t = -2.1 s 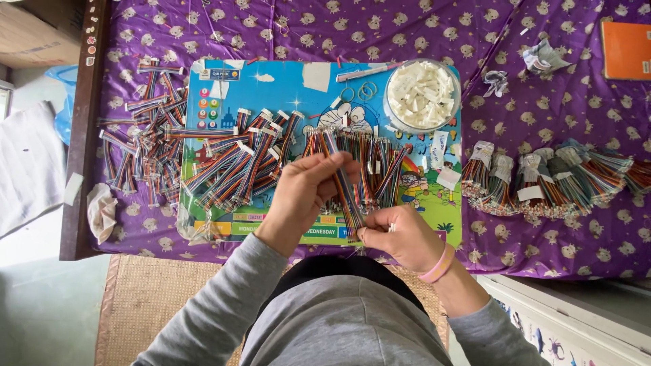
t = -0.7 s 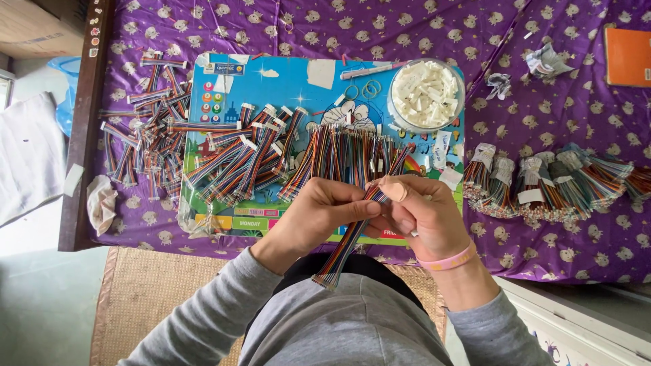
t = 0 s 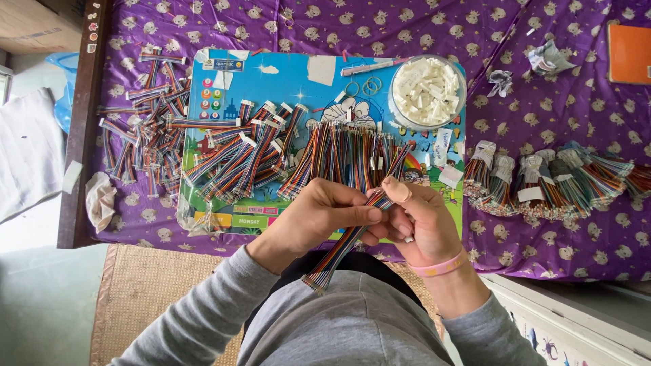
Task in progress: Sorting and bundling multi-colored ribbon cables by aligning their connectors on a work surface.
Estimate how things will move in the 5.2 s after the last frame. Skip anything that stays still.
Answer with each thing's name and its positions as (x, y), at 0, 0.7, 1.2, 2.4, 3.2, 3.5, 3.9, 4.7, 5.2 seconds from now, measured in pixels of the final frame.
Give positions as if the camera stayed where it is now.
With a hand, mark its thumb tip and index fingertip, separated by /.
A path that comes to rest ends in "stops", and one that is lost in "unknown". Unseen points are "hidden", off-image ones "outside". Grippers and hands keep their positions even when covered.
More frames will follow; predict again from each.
multi-colored ribbon cable: (347, 240) (329, 232) (331, 244) (323, 230) (317, 227) (317, 228) (318, 230) (313, 235) (318, 232)
white plastic connector housing: hidden hidden (372, 203) (377, 210) (379, 208) (379, 208) (380, 212) stops
handful of white connector housings: (408, 238) (395, 226) (385, 225) (408, 227) (416, 226) (415, 226) (418, 230) (416, 236) (414, 235)
left hand: (381, 216)/(378, 227) (365, 203)/(368, 209) (364, 226)/(362, 235) (370, 227)/(370, 230) (368, 224)/(366, 228) (368, 223)/(368, 227) (368, 227)/(369, 231) (365, 236)/(366, 239) (366, 230)/(368, 228)
right hand: (384, 171)/(383, 216) (395, 179)/(370, 183) (366, 200)/(357, 196) (386, 209)/(369, 199) (389, 210)/(376, 193) (387, 211)/(374, 193) (387, 215)/(374, 197) (386, 222)/(374, 204) (385, 217)/(373, 197)

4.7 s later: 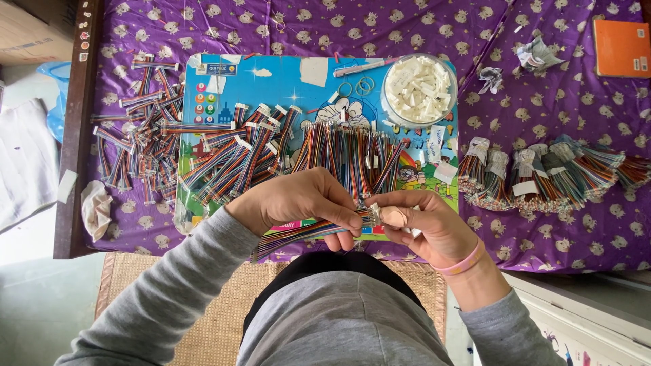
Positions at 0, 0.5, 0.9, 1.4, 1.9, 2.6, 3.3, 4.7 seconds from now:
handful of white connector housings: (413, 230) (411, 228) (413, 228) (412, 227) (411, 227) (413, 215) (412, 218) (409, 220)
right hand: (384, 217)/(371, 199) (382, 212)/(370, 193) (388, 210)/(375, 192) (384, 210)/(372, 192) (385, 210)/(372, 191) (381, 220)/(370, 204) (382, 229)/(372, 208) (381, 228)/(373, 212)

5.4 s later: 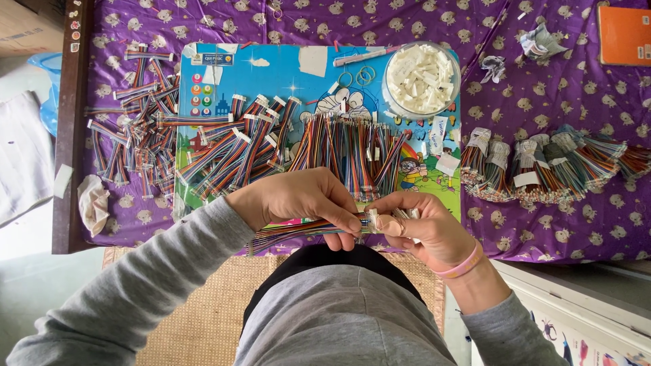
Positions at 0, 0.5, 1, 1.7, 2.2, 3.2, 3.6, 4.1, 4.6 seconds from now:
multi-colored ribbon cable: (309, 227) (311, 227) (312, 226) (314, 226) (312, 227) (314, 228) (322, 202) (248, 158) (247, 143)
white plastic connector housing: (374, 220) (373, 223) (373, 212) (376, 215) (372, 212) (366, 222) (374, 197) (270, 138) (262, 125)
handful of white connector housings: (408, 215) (407, 216) (409, 212) (409, 212) (405, 214) (399, 219) (405, 205) (408, 198) (429, 94)
left hand: (360, 232)/(366, 231) (361, 234)/(367, 231) (362, 225)/(364, 225) (360, 220)/(364, 228) (361, 214)/(366, 230) (360, 225)/(354, 244) (363, 197)/(357, 213) (276, 158)/(274, 158) (278, 163)/(241, 113)
right hand: (380, 229)/(374, 212) (378, 230)/(372, 213) (376, 219)/(370, 205) (379, 218)/(375, 207) (376, 218)/(371, 208) (369, 225)/(366, 215) (376, 206)/(374, 193) (398, 163)/(397, 163) (437, 61)/(441, 71)

